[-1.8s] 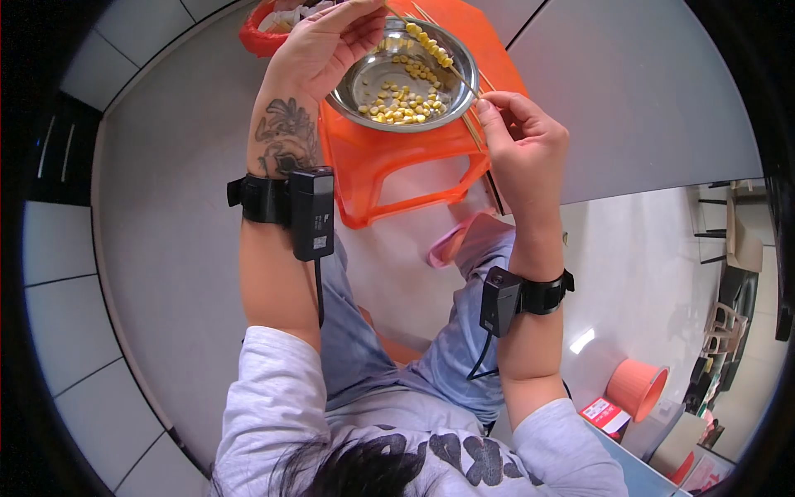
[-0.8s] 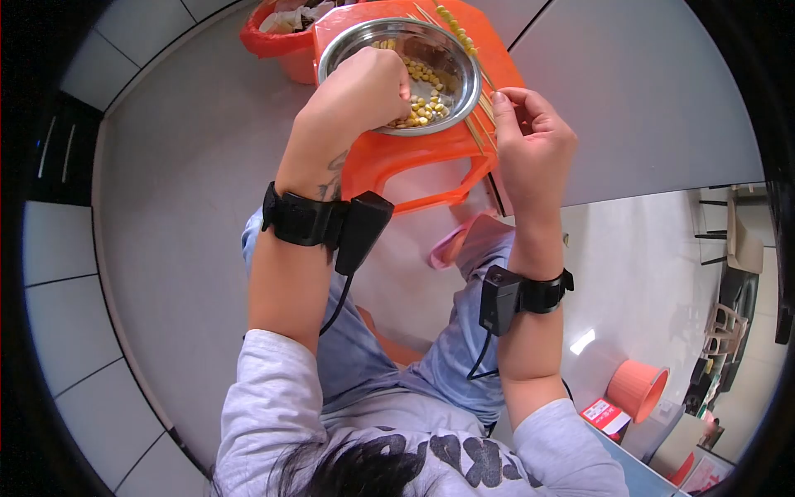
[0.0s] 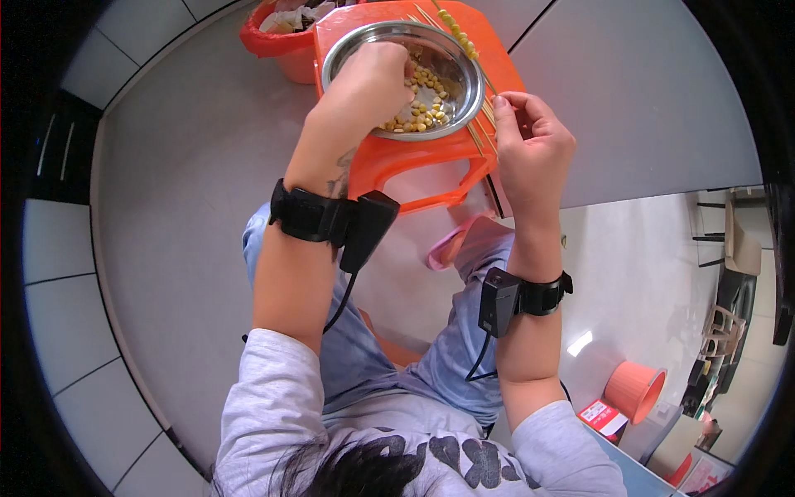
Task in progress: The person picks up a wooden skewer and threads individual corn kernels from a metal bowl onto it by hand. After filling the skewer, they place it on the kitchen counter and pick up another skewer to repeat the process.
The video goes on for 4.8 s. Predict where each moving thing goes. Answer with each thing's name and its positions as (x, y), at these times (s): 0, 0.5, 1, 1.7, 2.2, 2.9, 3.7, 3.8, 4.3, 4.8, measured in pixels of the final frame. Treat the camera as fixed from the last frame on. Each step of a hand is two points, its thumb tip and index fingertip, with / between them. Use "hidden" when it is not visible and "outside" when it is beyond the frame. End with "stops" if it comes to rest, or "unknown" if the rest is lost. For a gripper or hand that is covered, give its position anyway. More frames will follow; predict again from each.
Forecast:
wooden skewer with corn kernels: (471, 51) (432, 62) (433, 62) (436, 63) (448, 67) (452, 62) (423, 69) stops
left hand: (397, 94)/(398, 73) (368, 15)/outside (376, 8)/outside (389, 8)/outside (410, 32)/(415, 19) (384, 97)/(387, 86) (329, 18)/(337, 11) (337, 18)/(347, 9) (351, 17)/(358, 9) (364, 17)/(367, 5)
right hand: (502, 99)/(499, 105) (482, 109)/(480, 111) (479, 107)/(478, 108) (476, 107)/(473, 111) (481, 107)/(477, 110) (485, 106)/(484, 111) (473, 114)/(472, 113) stops

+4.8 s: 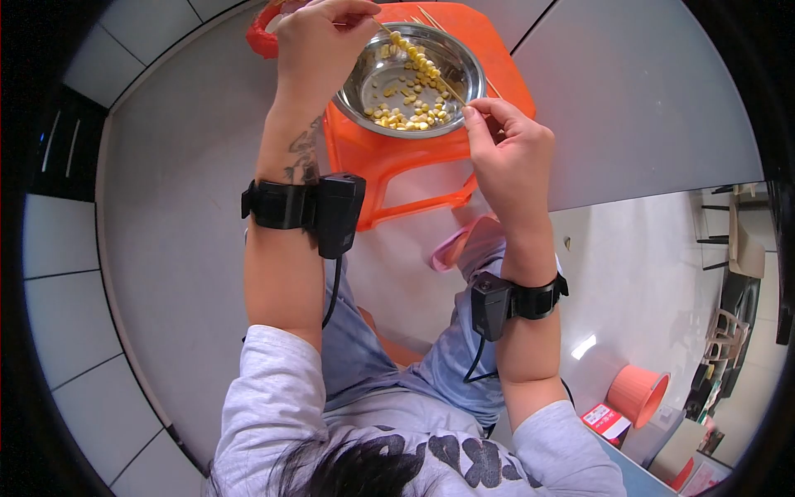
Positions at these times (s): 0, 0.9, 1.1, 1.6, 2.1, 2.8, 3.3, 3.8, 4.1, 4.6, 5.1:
wooden skewer with corn kernels: (427, 66) (429, 59) (431, 59) (446, 62) (449, 66) (414, 65) (420, 69) (418, 68) (423, 65) (414, 60) (413, 62)
left hand: (367, 18)/(370, 6) (344, 10)/(362, 6) (371, 20)/(383, 24) (363, 93)/(371, 89) (365, 97)/(372, 85) (349, 26)/(349, 11) (348, 20)/(344, 7) (358, 20)/(354, 10) (360, 17)/(353, 6) (356, 9)/(342, 1) (360, 12)/(344, 2)
right hand: (473, 109)/(471, 112) (474, 108)/(474, 102) (471, 103)/(472, 101) (481, 103)/(480, 106) (484, 108)/(484, 112) (464, 109)/(463, 111) (466, 109)/(462, 108) (465, 108)/(460, 110) (468, 109)/(463, 111) (453, 106)/(452, 111) (452, 107)/(453, 110)

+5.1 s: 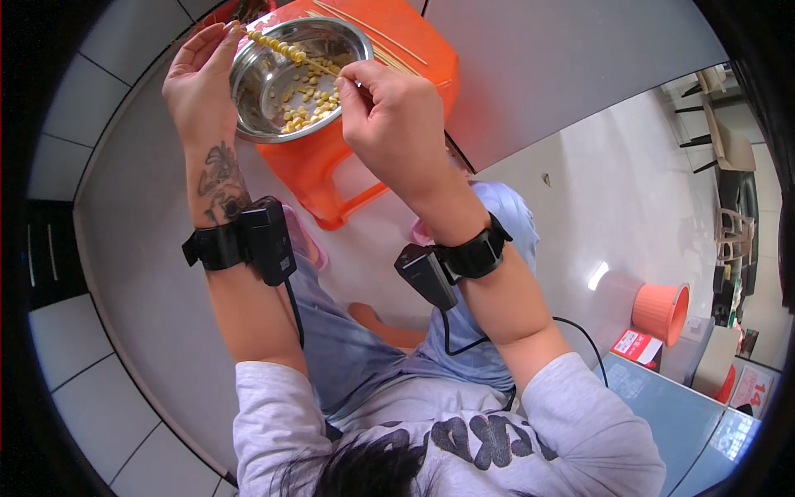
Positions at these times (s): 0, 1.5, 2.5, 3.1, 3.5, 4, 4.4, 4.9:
wooden skewer with corn kernels: (297, 56) (275, 44) (266, 43) (268, 41) (269, 40) (264, 43) (269, 46) (266, 52)
left hand: (235, 32)/(221, 29) (204, 35)/(230, 14) (179, 42)/(199, 19) (183, 25)/(204, 10) (172, 32)/(187, 13) (180, 40)/(186, 22) (184, 40)/(195, 23) (177, 54)/(192, 35)
right hand: (343, 84)/(348, 86) (338, 87)/(343, 82) (350, 85)/(349, 70) (352, 84)/(349, 66) (357, 82)/(352, 65) (350, 85)/(344, 67) (354, 86)/(349, 69) (352, 91)/(347, 75)

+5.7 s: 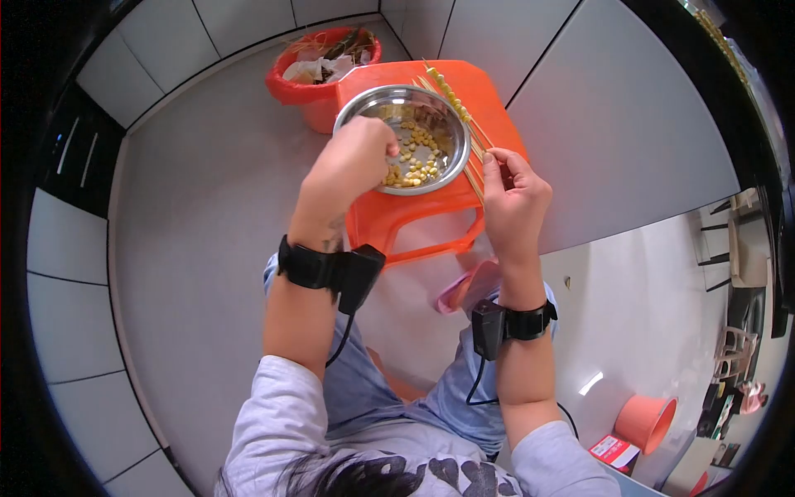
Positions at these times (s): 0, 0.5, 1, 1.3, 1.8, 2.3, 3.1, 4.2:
wooden skewer with corn kernels: (458, 107) (467, 113) (455, 117) (457, 118) (453, 119) (451, 118) (432, 125) (447, 123)
left hand: (385, 161)/(390, 152) (379, 156)/(392, 142) (383, 157)/(393, 146) (385, 158)/(394, 148) (399, 159)/(402, 152) (418, 143)/(415, 136) (380, 81)/(382, 66) (384, 111)/(397, 97)
right hand: (490, 157)/(488, 157) (496, 159)/(496, 159) (484, 163)/(484, 164) (486, 164)/(487, 166) (484, 163)/(483, 164) (481, 162)/(480, 164) (470, 169)/(470, 166) (480, 166)/(479, 168)

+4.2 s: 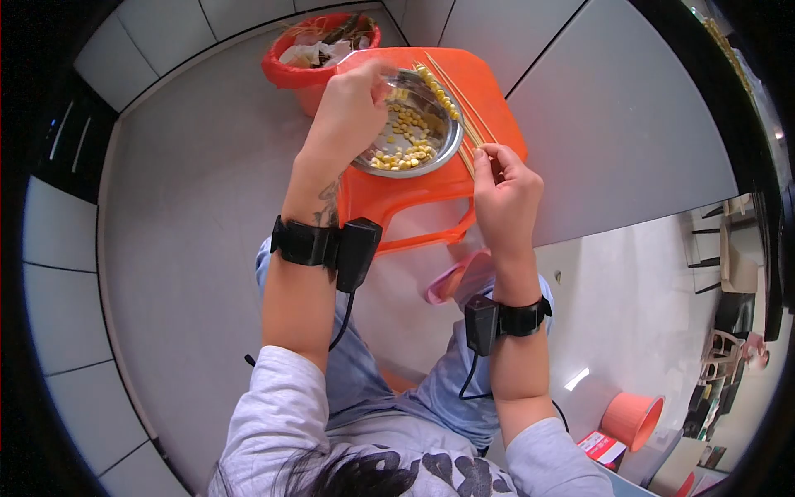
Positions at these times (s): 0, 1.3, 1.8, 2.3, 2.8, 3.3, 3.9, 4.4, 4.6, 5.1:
wooden skewer with corn kernels: (450, 107) (438, 110) (437, 109) (437, 103) (441, 107) (455, 103) (453, 103) (436, 110) stops
left hand: (385, 93)/(398, 79) (383, 59)/(388, 46) (389, 62)/(390, 51) (387, 49)/(390, 41) (392, 58)/(402, 56) (402, 151)/(405, 139) (406, 101)/(409, 87) (384, 68)/(383, 58) (386, 69)/(386, 59) (389, 81)/(392, 65)

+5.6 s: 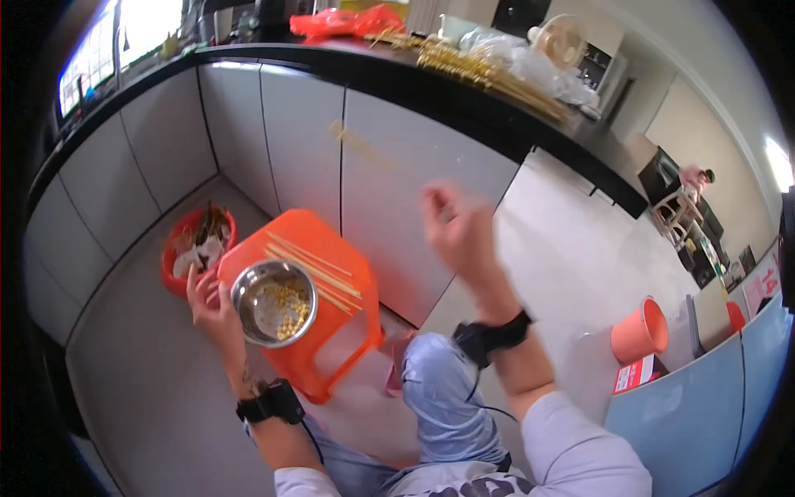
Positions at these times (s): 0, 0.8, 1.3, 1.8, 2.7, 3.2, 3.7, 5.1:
wooden skewer with corn kernels: (376, 155) (486, 47) (528, 88) (528, 88) hidden hidden hidden hidden
bare wooden skewer: (313, 255) (313, 255) (313, 255) (313, 255) (313, 255) (323, 251) (361, 274) (298, 231)
left hand: (219, 283)/(193, 264) (194, 296)/(176, 281) (190, 305)/(182, 301) (222, 349)/(206, 336) (287, 382)/(279, 367) (303, 376)/(296, 364) (326, 368)/(322, 357) (298, 295)/(294, 288)
right hand: (430, 199)/(428, 200) (500, 43)/(505, 36) unknown

